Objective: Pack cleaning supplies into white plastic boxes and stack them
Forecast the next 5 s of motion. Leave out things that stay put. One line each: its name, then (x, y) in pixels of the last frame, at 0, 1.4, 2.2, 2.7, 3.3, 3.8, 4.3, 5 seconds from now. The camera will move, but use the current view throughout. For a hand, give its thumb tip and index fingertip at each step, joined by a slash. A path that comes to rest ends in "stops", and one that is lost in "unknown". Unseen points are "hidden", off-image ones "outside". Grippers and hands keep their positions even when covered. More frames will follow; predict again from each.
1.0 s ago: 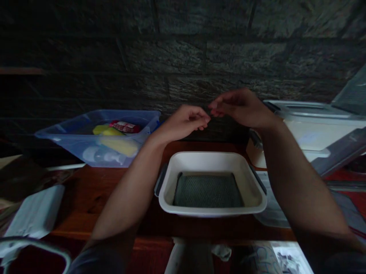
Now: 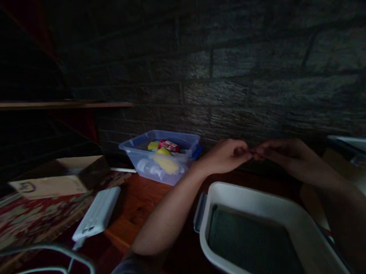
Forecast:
white glove: hidden hidden hidden hidden (162, 140) (211, 130) (283, 149) (265, 174)
white glove: hidden hidden hidden hidden hidden (205, 136) (243, 167) (227, 232)
left hand: (251, 155)/(250, 158) (164, 141)/(163, 139) (162, 145)/(161, 143) (164, 143)/(164, 143) (161, 131)/(161, 131) (202, 105)/(204, 107) (273, 132)/(264, 136) (262, 139)/(252, 139)
right hand: (258, 151)/(253, 154) (173, 147)/(176, 145) (175, 160)/(175, 157) (173, 159)/(173, 155) (171, 143)/(173, 140) (200, 106)/(199, 113) (288, 114)/(277, 130) (276, 144)/(269, 156)

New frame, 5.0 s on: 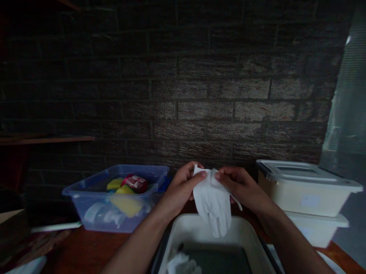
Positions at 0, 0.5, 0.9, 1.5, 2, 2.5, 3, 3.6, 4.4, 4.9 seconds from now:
white glove: (213, 199) (214, 195) (224, 188) (227, 185) (234, 194) (218, 193) (210, 200) (220, 196) (216, 196) (222, 195)
white glove: (183, 266) (183, 266) (183, 266) (192, 259) (193, 209) (188, 208) (185, 207) (191, 203) (189, 209) (191, 206)
left hand: (207, 171)/(203, 171) (210, 178)/(206, 173) outside/(204, 266) (200, 234)/(201, 247) (213, 168)/(213, 171) (212, 173)/(208, 185) (207, 172)/(209, 176) (206, 169)/(209, 174) (209, 172)/(209, 182) (208, 169)/(203, 182)
right hand: (216, 175)/(216, 184) (214, 168)/(215, 178) (222, 163)/(224, 171) (227, 160)/(229, 173) (229, 160)/(229, 174) (225, 167)/(227, 180) (220, 173)/(220, 182) (222, 172)/(222, 183) (226, 164)/(228, 181) (225, 163)/(224, 179)

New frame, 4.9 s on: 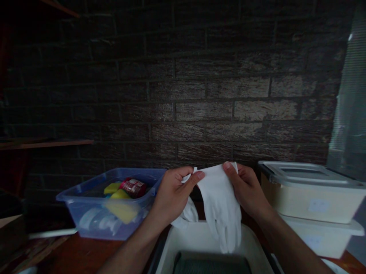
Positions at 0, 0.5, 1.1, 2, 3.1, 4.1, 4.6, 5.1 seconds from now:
white glove: (221, 201) (219, 200) (214, 198) (220, 199) (211, 188) (217, 192) (209, 182) (207, 191)
white glove: (186, 213) (184, 218) (186, 217) (189, 228) hidden (187, 233) (184, 222) (184, 224)
left hand: (205, 173)/(200, 186) (203, 172)/(195, 189) (204, 172)/(201, 185) (214, 178)/(213, 190) (201, 171)/(202, 183) (211, 175)/(210, 179) (198, 165)/(202, 178) (202, 168)/(204, 181)
right hand: (224, 165)/(223, 183) (228, 162)/(229, 183) (222, 169)/(227, 188) (219, 169)/(218, 185) (214, 181)/(210, 189) (218, 172)/(213, 183) (229, 162)/(234, 194) (217, 177)/(219, 195)

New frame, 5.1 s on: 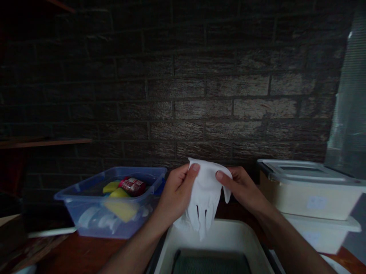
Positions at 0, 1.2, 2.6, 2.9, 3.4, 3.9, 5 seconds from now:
white glove: (206, 189) (219, 183) (205, 183) (210, 177) (192, 167) (189, 167) (194, 178)
white glove: (183, 222) (188, 223) (187, 222) (186, 224) (187, 207) (183, 205) (185, 215)
left hand: (201, 166)/(203, 179) (206, 171)/(206, 184) (201, 167)/(207, 174) (214, 176)/(214, 174) (189, 157)/(188, 162) (188, 158)/(187, 160) (189, 158)/(192, 158)
right hand: (216, 175)/(218, 193) (220, 166)/(219, 175) (213, 185)/(211, 193) (215, 172)/(214, 183) (217, 176)/(210, 182) (219, 175)/(211, 183) (221, 178)/(224, 196)

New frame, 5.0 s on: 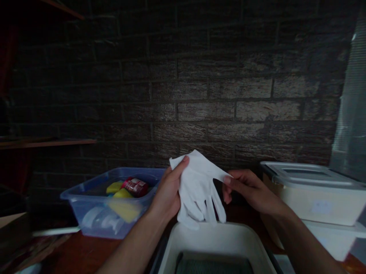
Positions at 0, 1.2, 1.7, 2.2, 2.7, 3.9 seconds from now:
white glove: (198, 180) (179, 171) (180, 170) (188, 175) (176, 168) (178, 168)
white glove: (189, 216) (176, 208) (177, 208) (185, 214) (173, 200) (175, 201)
left hand: (192, 159)/(196, 160) (169, 151)/(173, 152) (169, 150)/(172, 151) (178, 155)/(181, 158) (166, 149)/(171, 151) (165, 148)/(167, 166)
right hand: (225, 180)/(228, 198) (217, 192)/(221, 206) (219, 194)/(220, 209) (209, 213)/(210, 215) (217, 206)/(223, 216) (213, 220)/(216, 229)

